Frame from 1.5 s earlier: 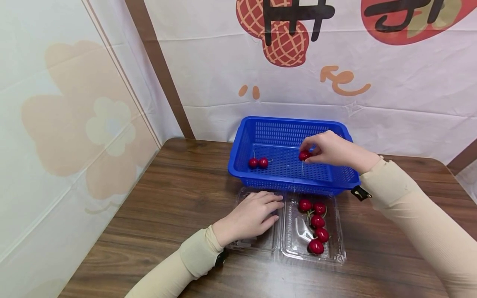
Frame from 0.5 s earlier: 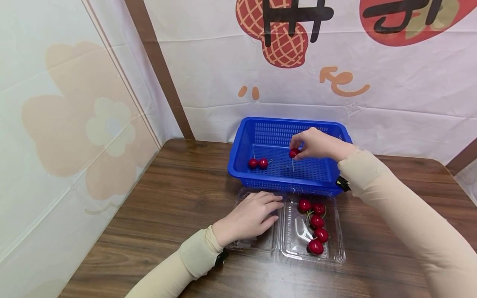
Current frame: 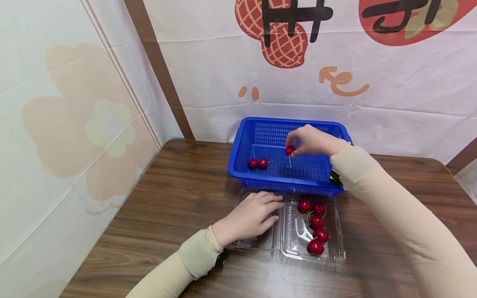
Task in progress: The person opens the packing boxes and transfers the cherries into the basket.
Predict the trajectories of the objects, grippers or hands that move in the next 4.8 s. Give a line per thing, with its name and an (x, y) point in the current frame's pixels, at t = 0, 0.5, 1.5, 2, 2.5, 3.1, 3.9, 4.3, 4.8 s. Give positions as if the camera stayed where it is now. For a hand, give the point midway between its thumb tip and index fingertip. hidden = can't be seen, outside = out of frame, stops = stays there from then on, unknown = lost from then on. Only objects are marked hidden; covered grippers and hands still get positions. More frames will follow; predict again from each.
red cherry with stem: (290, 151) (287, 149) (283, 148) (280, 150) (277, 154) (274, 157) (274, 162) stops
right hand: (279, 152) (277, 151) (273, 150) (270, 151) (265, 155) (264, 158) (263, 163) stops

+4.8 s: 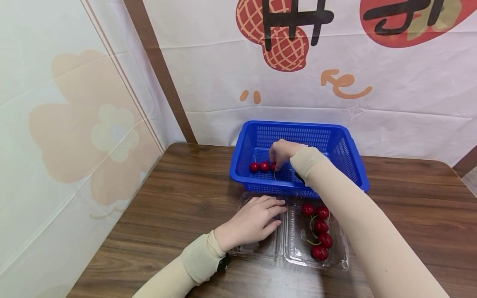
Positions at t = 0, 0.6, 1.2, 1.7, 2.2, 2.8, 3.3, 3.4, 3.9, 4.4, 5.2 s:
right hand: (264, 166) (267, 157) (279, 151) (290, 147) (298, 150) (307, 164) (311, 177) (312, 182) (312, 201) (309, 218) (309, 242)

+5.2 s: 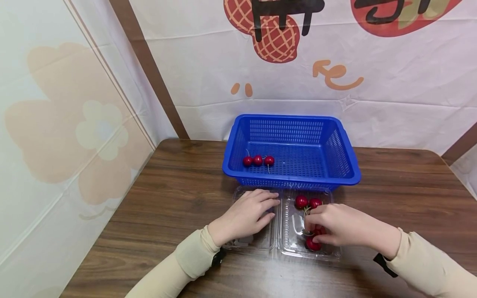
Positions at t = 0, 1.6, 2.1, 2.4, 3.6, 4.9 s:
red cherry with stem: (313, 243) (312, 242) (310, 240) (310, 235) (310, 210) (301, 163)
right hand: (302, 236) (301, 245) (299, 244) (297, 239) (297, 212) (288, 167)

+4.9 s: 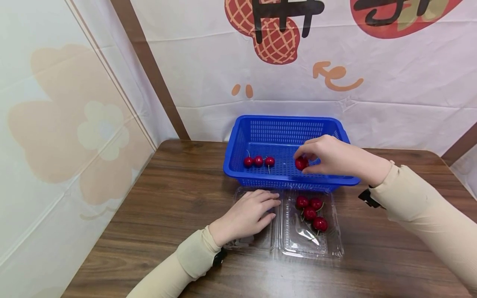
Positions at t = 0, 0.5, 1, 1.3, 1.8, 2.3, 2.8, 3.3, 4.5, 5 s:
red cherry with stem: (301, 163) (297, 153) (292, 148) (289, 146) (284, 145) (283, 145) (280, 147) (281, 151) (279, 160) (278, 161)
right hand: (289, 168) (284, 157) (280, 152) (277, 149) (272, 148) (272, 148) (269, 149) (271, 153) (268, 161) (266, 164)

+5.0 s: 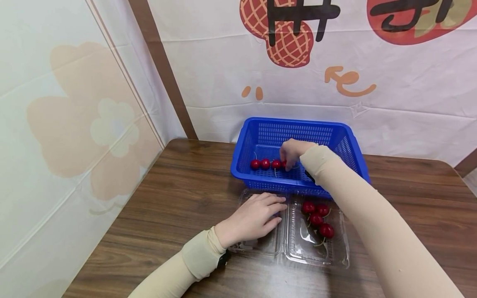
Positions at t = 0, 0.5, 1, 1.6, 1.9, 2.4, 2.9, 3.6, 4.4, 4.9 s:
right hand: (274, 166) (273, 167) (273, 167) (273, 166) (273, 164) (275, 160) (280, 155) (288, 154) (297, 164) (303, 174)

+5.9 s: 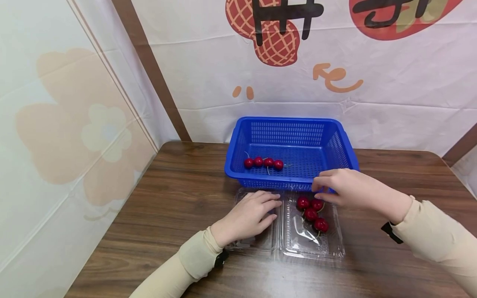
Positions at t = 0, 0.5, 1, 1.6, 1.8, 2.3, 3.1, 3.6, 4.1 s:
red cherry with stem: (320, 225) (320, 225) (320, 225) (320, 223) (319, 224) (318, 224) (317, 221) (317, 216) (319, 208)
right hand: (306, 196) (306, 209) (306, 219) (308, 225) (308, 226) (308, 226) (306, 223) (304, 218) (306, 211)

